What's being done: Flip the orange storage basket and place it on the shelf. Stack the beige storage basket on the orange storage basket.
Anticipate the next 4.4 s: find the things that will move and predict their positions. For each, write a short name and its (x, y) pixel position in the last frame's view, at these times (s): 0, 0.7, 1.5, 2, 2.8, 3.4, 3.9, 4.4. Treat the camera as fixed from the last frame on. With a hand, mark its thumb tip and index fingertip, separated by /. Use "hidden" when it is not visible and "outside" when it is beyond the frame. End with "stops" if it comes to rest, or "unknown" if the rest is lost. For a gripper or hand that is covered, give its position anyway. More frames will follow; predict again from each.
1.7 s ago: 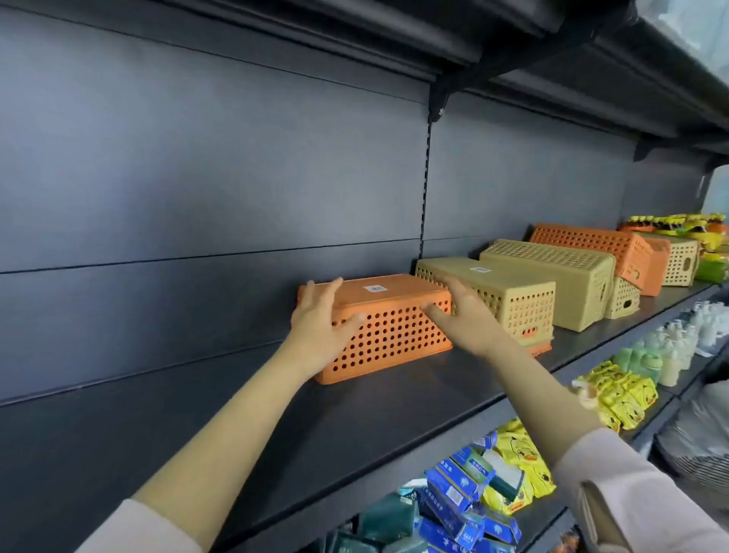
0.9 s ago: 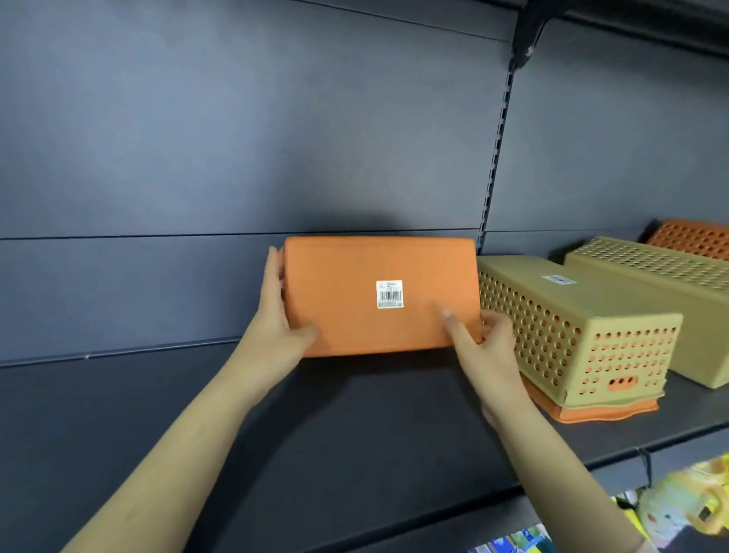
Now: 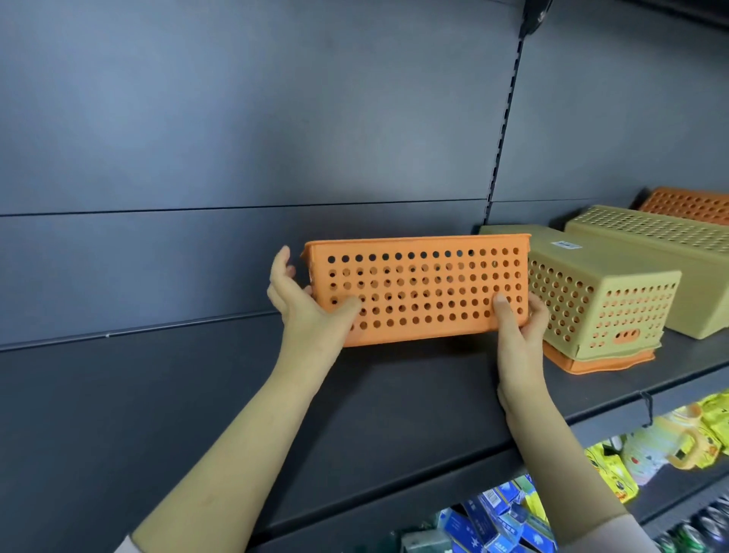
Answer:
orange perforated storage basket: (418, 288) (418, 316) stops
beige perforated storage basket: (592, 291) (592, 291) (617, 281) (635, 274) (621, 276) (653, 246) (690, 166) (520, 153)
orange perforated storage basket: (598, 363) (598, 363) (598, 363) (675, 336) (623, 340) (619, 327) (584, 308) (584, 308)
left hand: (362, 287)/(299, 239) (430, 299)/(426, 294) (624, 258)/(571, 245) (624, 238)/(592, 228) (617, 280)/(551, 277) (626, 360)/(564, 286) (588, 226)/(512, 192) (443, 194)/(383, 141)
right hand: (497, 295)/(510, 289) (576, 282)/(595, 261) (663, 249)/(645, 270) (676, 231)/(651, 255) (635, 342)/(661, 237) (671, 298)/(686, 197) outside (648, 126)/(569, 154)

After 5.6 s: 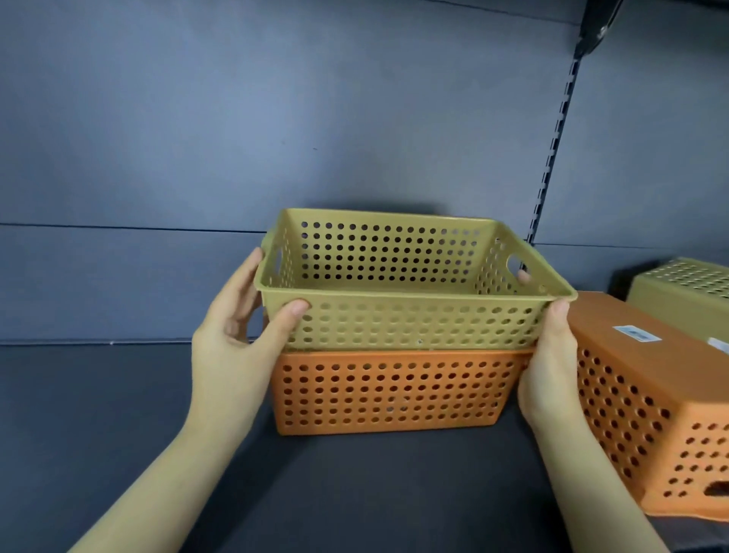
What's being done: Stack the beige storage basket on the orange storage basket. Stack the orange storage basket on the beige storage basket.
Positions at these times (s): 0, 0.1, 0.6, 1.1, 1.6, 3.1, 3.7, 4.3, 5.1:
beige perforated storage basket: (412, 288) (402, 296) (396, 315) (407, 323) stops
orange perforated storage basket: (649, 393) (649, 393) (649, 393) (649, 393) (679, 404) outside (694, 204) (454, 197) (394, 266)

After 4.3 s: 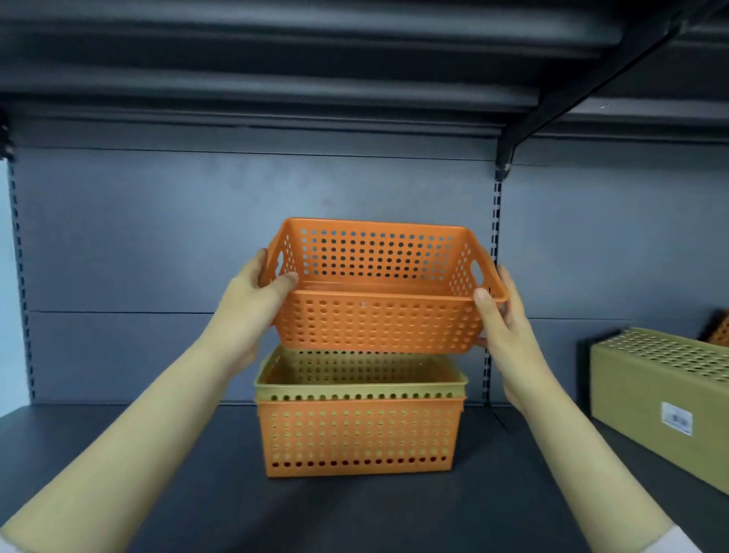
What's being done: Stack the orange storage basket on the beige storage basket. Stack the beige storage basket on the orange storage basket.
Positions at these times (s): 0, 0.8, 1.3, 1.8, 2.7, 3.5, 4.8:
orange perforated storage basket: (360, 436) (360, 436) (349, 432) (389, 426) (560, 489) (639, 481) (639, 481)
beige perforated storage basket: (360, 379) (360, 379) (348, 390) (389, 384) (559, 434) (663, 431) (663, 431)
orange perforated storage basket: (382, 288) (358, 338) (357, 359) (395, 355) (528, 380) (600, 391) (600, 391)
beige perforated storage basket: (666, 399) (666, 399) (666, 399) (666, 399) (666, 399) (666, 399) (588, 286)
left hand: (294, 272)/(278, 248) (268, 317)/(267, 304) (264, 349)/(262, 335) (320, 353)/(311, 336) (566, 444)/(500, 378) outside/(682, 380) outside
right hand: (476, 283)/(489, 257) (445, 329)/(448, 311) (436, 358)/(431, 351) (482, 352)/(477, 344) (623, 381)/(573, 369) outside outside

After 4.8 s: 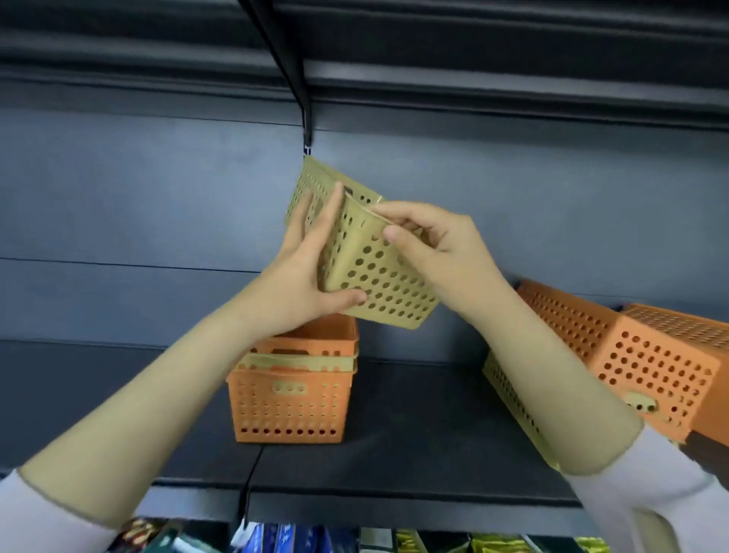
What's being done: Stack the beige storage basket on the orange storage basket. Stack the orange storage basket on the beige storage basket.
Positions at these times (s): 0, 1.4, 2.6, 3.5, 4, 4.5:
orange perforated storage basket: (290, 404) (290, 404) (292, 399) (324, 383) stops
beige perforated storage basket: (294, 361) (294, 361) (304, 360) (327, 347) stops
orange perforated storage basket: (308, 336) (308, 336) (316, 343) (328, 332) stops
beige perforated storage basket: (364, 249) (341, 301) (327, 315) stops
orange perforated storage basket: (621, 353) (621, 353) (621, 353) (621, 353) (590, 348) (570, 267)
left hand: (368, 299)/(341, 182) (227, 315)/(236, 268) (258, 304)/(242, 279) (509, 346)/(491, 292) (674, 342)/(594, 289) (574, 254)/(556, 253)
right hand: (389, 231)/(370, 208) (341, 301)/(346, 269) (340, 351)/(372, 313) (668, 334)/(696, 326) (701, 337)/(659, 352) (677, 243)/(637, 261)

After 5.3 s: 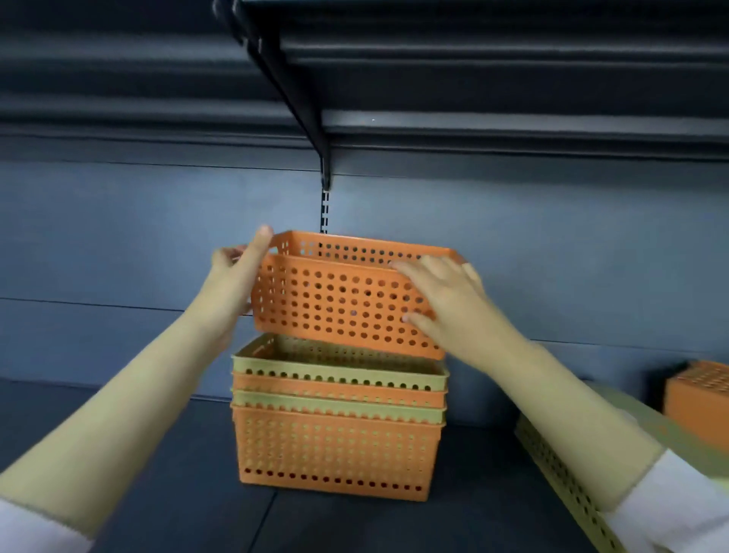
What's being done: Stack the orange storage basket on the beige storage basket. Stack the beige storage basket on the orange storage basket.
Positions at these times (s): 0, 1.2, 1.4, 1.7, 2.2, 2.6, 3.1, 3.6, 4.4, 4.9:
orange perforated storage basket: (353, 294) (341, 340) (340, 350) stops
beige perforated storage basket: (604, 456) (604, 456) (604, 456) (604, 456) (663, 486) (661, 491) (618, 472) (630, 407) (627, 323) (399, 283)
left hand: (270, 235)/(256, 242) (266, 320)/(289, 326) (287, 306)/(301, 287) (472, 333)/(479, 310) (630, 415)/(621, 400) (614, 413)/(594, 403) (562, 395)/(512, 381) (561, 360)/(538, 359) (550, 299)/(511, 305) (324, 290)/(282, 224)
right hand: (400, 318)/(391, 261) (414, 332)/(427, 316) (452, 339)/(470, 318) (621, 387)/(634, 361) outside outside outside outside outside (460, 319)/(527, 243)

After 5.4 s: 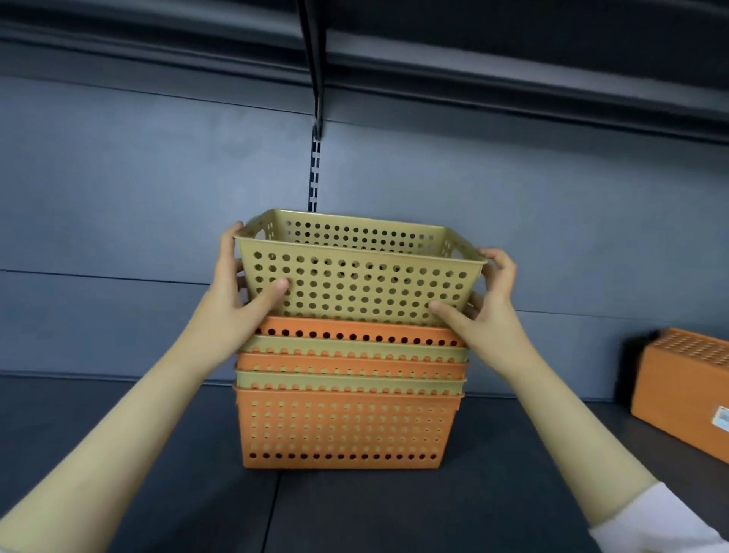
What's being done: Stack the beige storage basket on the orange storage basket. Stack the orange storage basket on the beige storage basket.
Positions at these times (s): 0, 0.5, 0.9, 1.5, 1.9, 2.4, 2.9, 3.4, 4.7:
beige perforated storage basket: (359, 269) (361, 294) (364, 300) (306, 291) stops
orange perforated storage basket: (686, 390) (686, 390) (686, 390) (686, 390) (686, 390) (716, 417) (681, 411) (661, 403) (378, 218)
left hand: (287, 276)/(251, 224) (263, 280)/(251, 256) (271, 293)/(267, 304) (539, 336)/(530, 322) (722, 382)/(695, 362) (705, 358)/(635, 338) (726, 390)/(648, 376) (709, 418)/(638, 362) (294, 224)/(284, 175)
right hand: (434, 303)/(471, 253) (442, 309)/(456, 271) (441, 314)/(448, 324) (654, 340)/(644, 324) outside outside outside outside (446, 270)/(551, 185)

